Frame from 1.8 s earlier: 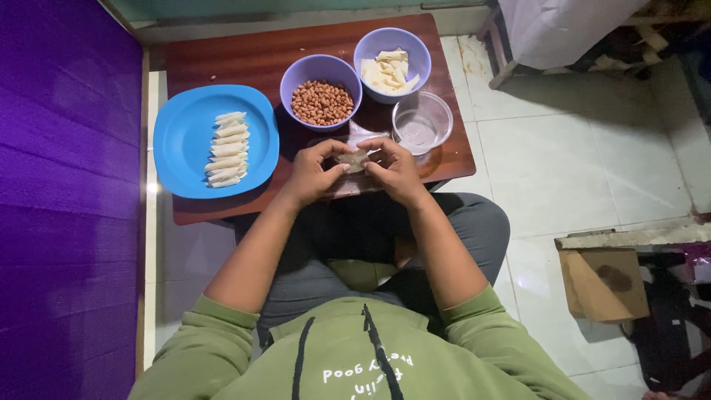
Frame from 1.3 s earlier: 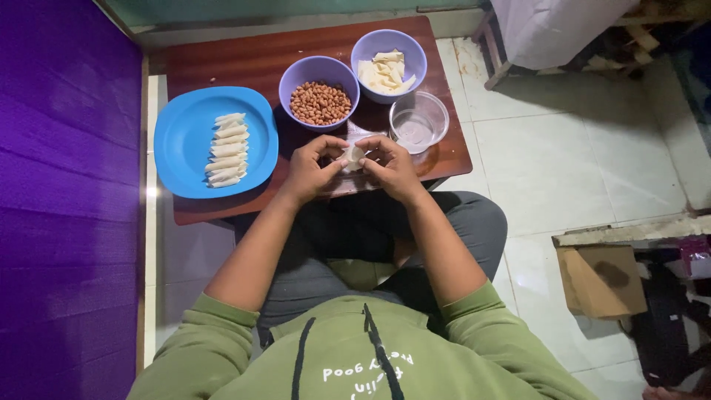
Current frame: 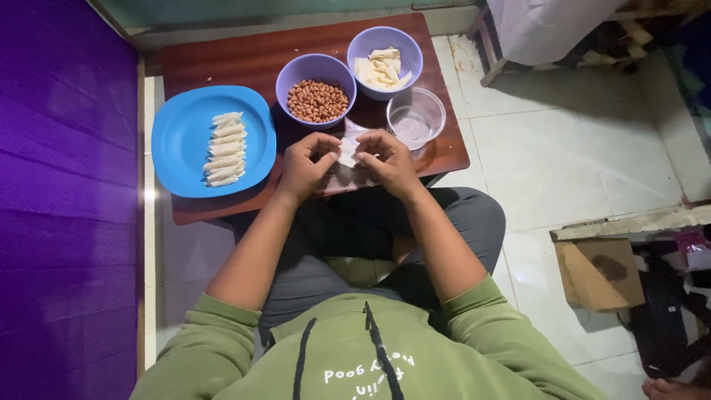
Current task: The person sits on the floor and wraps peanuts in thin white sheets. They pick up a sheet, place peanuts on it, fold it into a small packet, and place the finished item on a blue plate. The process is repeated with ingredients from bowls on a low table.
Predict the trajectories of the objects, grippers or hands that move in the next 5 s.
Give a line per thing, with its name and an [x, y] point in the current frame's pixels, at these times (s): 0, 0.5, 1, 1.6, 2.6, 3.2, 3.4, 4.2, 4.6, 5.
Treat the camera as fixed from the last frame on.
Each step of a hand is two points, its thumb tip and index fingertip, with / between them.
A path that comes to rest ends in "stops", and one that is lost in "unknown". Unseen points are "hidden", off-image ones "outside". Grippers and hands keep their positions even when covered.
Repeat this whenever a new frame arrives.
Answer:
left hand: [334, 158]/[340, 146] [340, 159]/[333, 128] [345, 164]/[342, 135] [340, 167]/[344, 145] [343, 164]/[344, 139] [345, 167]/[346, 157] [342, 167]/[344, 158] [336, 162]/[338, 145] [338, 159]/[333, 152] [340, 160]/[341, 153]
right hand: [357, 155]/[357, 137] [357, 161]/[357, 130] [356, 157]/[358, 130] [352, 161]/[352, 150] [352, 158]/[351, 151] [352, 159]/[350, 151] [354, 160]/[355, 149] [353, 158]/[352, 146] [353, 158]/[349, 136] [351, 156]/[345, 143]

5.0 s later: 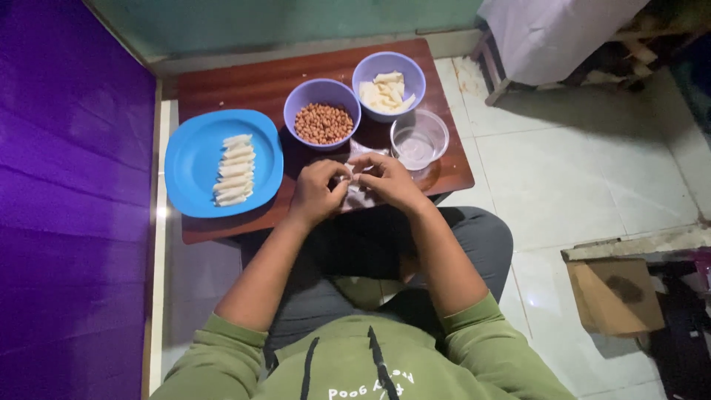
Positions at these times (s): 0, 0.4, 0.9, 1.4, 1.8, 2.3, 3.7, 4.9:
pinch of peanuts: hidden hidden hidden [357, 158] [367, 175] hidden hidden hidden
left hand: [348, 183]/[350, 177] [345, 161]/[344, 155] [320, 127]/[320, 121] [356, 186]/[352, 175] [354, 191]/[353, 175] [351, 187]/[353, 180] stops
right hand: [359, 180]/[354, 167] [352, 139]/[350, 126] [331, 116]/[340, 118] [360, 158]/[360, 152] [376, 181]/[370, 175] [366, 185]/[362, 182] [358, 182]/[361, 180] [360, 178]/[358, 178]

